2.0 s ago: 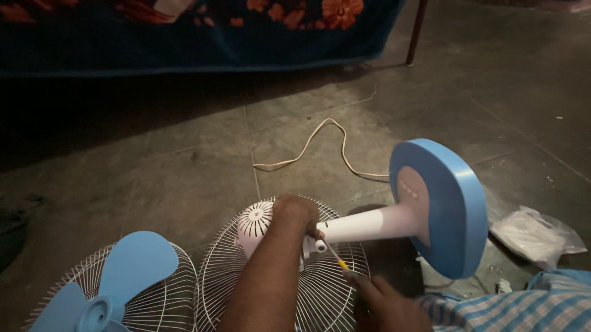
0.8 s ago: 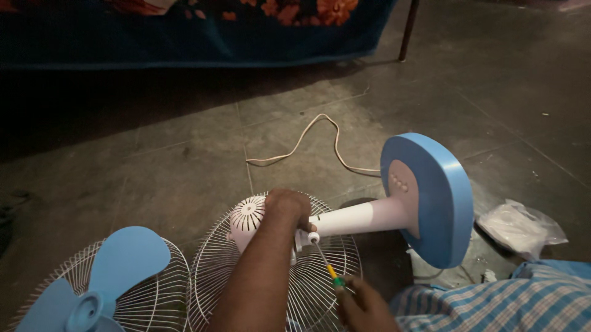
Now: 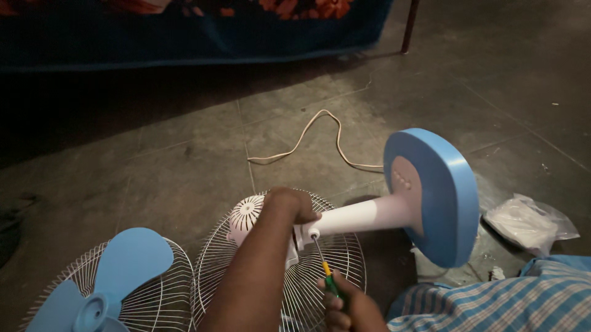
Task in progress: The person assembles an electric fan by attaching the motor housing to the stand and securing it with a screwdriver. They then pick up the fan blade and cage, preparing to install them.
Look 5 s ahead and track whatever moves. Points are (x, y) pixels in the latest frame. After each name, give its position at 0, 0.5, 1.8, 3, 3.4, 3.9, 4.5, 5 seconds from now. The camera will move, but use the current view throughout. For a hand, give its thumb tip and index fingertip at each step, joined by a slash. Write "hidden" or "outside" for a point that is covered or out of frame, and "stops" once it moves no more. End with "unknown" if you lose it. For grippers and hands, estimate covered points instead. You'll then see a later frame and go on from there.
left hand: (320, 220)/(303, 213) (325, 225)/(300, 214) (324, 229)/(299, 213) (317, 245)/(300, 219) (322, 244)/(303, 224) (329, 231)/(304, 216) (324, 214)/(303, 214) (325, 216)/(303, 216)
right hand: (337, 270)/(321, 285) (326, 280)/(326, 279) (323, 281)/(331, 279) (327, 271)/(327, 275) (328, 268)/(324, 279) (318, 269)/(320, 268) (317, 261)/(313, 268) (318, 252)/(314, 267)

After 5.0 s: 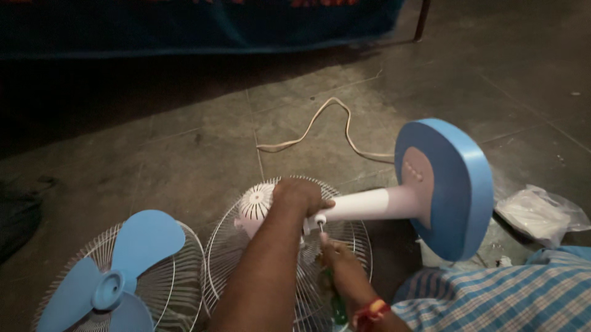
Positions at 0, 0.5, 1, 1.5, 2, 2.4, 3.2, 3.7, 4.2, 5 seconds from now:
green and yellow screwdriver: (329, 267) (333, 264) (328, 258) (329, 264) (332, 261) (330, 261) (331, 258) (330, 253) (331, 259) (330, 254)
left hand: (332, 207)/(310, 207) (334, 205)/(311, 205) (331, 204)/(312, 204) (329, 205)/(312, 205) (330, 204)/(313, 205) (330, 204)/(313, 203) (329, 205)/(312, 202) (329, 203)/(312, 200) (329, 202)/(312, 199) (320, 228)/(313, 210)
right hand: (324, 242)/(321, 257) (333, 238)/(321, 243) (324, 260)/(323, 238) (322, 275)/(325, 246) (329, 274)/(333, 262) (328, 280)/(333, 256) (331, 268)/(331, 254) (334, 261)/(323, 259) (324, 269)/(331, 259) (339, 257)/(334, 261)

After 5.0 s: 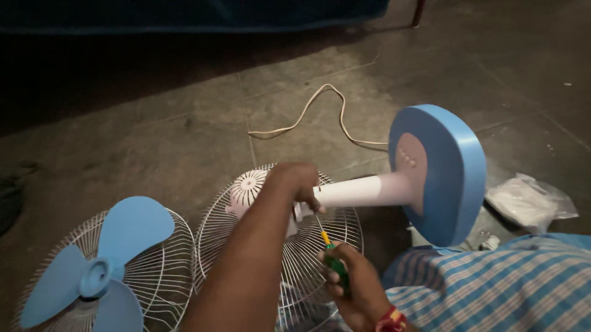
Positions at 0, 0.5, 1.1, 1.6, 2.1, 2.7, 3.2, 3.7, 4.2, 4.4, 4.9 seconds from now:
left hand: (320, 218)/(312, 200) (323, 216)/(312, 200) (317, 215)/(315, 194) (313, 215)/(310, 183) (319, 212)/(304, 184) (322, 206)/(303, 184) (325, 200)/(302, 192) stops
right hand: (339, 248)/(334, 251) (325, 258)/(331, 248) (340, 250)/(322, 247) (324, 263)/(332, 255) (340, 253)/(323, 260) (327, 260)/(333, 258) (330, 258)/(330, 261) (337, 252)/(320, 260) (331, 254)/(332, 266) (335, 247)/(322, 264) (324, 256)/(331, 250)

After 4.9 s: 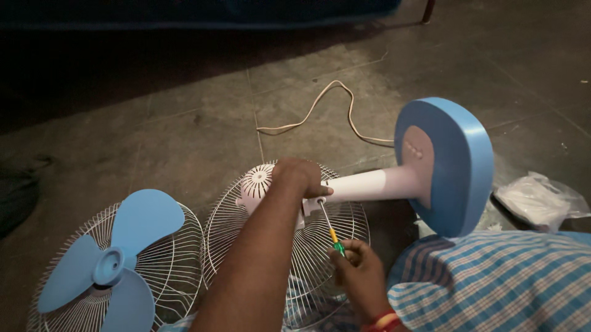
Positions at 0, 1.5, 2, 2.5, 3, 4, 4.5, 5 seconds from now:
green and yellow screwdriver: (335, 239) (334, 240) (338, 237) (350, 227) (330, 193) (370, 233) (375, 222) hidden
left hand: (331, 196)/(309, 186) (324, 208)/(311, 188) (329, 207)/(311, 187) (333, 203)/(311, 186) (325, 197)/(320, 184) (320, 197)/(322, 185) (320, 195)/(322, 184) (316, 194)/(314, 184)
right hand: (330, 251)/(337, 246) (343, 241)/(326, 252) (349, 244)/(336, 254) (346, 236)/(346, 244) (318, 208)/(322, 190) (359, 240)/(367, 241) (371, 226)/(375, 216) (328, 213)/(321, 200)

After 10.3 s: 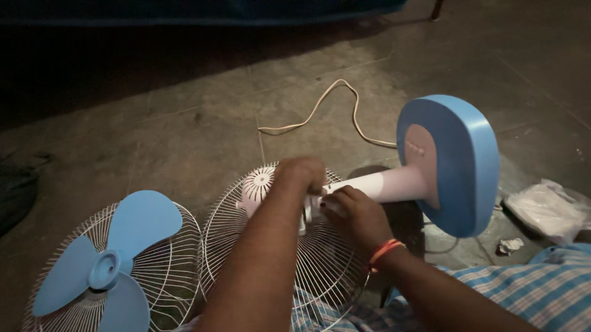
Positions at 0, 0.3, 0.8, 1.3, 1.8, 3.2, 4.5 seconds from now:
left hand: (321, 193)/(315, 186) (322, 196)/(320, 184) (317, 196)/(315, 188) (322, 193)/(315, 182) (323, 190)/(318, 178) (298, 224)/(233, 191) (297, 223)/(234, 189)
right hand: (325, 211)/(327, 198) (320, 207)/(329, 202) (322, 211)/(320, 200) (327, 217)/(325, 196) (330, 212)/(325, 197) (315, 211)/(321, 195) (318, 212)/(312, 205)

